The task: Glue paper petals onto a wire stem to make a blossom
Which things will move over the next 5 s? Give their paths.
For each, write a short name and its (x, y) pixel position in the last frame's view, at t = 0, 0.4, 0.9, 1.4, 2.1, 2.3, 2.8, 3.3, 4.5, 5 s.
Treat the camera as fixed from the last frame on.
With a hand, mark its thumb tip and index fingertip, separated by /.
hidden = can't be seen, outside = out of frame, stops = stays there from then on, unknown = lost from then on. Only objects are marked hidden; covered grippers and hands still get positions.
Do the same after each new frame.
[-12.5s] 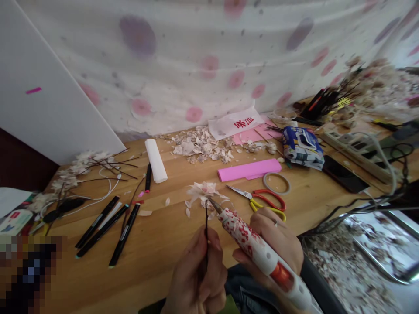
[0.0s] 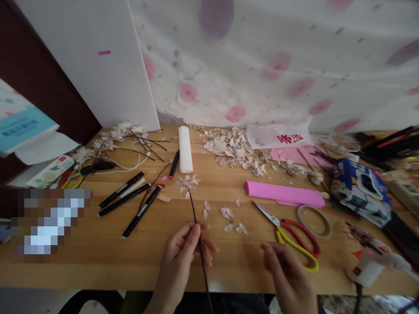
twig stem with paper blossom: (194, 212) (196, 216) (195, 216) (174, 209) (169, 202) (171, 203) (182, 201) (201, 233) (200, 252) (202, 244)
small paper petal: hidden hidden hidden hidden hidden hidden (210, 195) (220, 204) (222, 209) (223, 206)
left hand: (202, 222)/(208, 229) (202, 233)/(210, 241) (198, 232)/(206, 242) (181, 221)/(184, 225) (174, 210)/(176, 214) (174, 209)/(177, 215) (186, 210)/(191, 222) (197, 264)/(210, 281) (199, 287)/(212, 310) (197, 273)/(213, 294)
right hand: (262, 247)/(257, 251) (262, 234)/(260, 239) (257, 229)/(259, 227) (254, 213)/(254, 216) (218, 200)/(220, 205) (207, 203)/(209, 207) (212, 196)/(210, 198) (226, 206)/(225, 213) (224, 217)/(234, 220) (213, 214)/(205, 232)

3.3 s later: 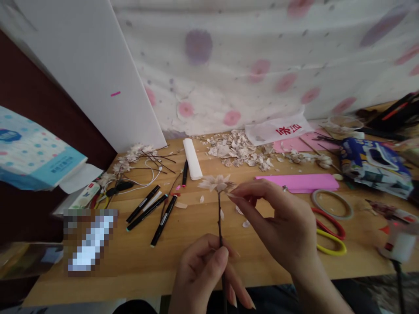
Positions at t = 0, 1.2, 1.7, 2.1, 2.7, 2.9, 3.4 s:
twig stem with paper blossom: (220, 222) (222, 236) (223, 230) (223, 226) (226, 224) stops
left hand: (222, 246)/(235, 260) (226, 263)/(241, 281) (223, 254)/(240, 270) (223, 250)/(243, 265) (224, 247)/(244, 263) (228, 248)/(247, 265) (224, 246)/(243, 259)
right hand: (236, 195)/(236, 199) (236, 203)/(243, 201) (227, 203)/(223, 220) (217, 199)/(207, 229) (220, 196)/(207, 227) (222, 196)/(209, 229) (220, 195)/(213, 230)

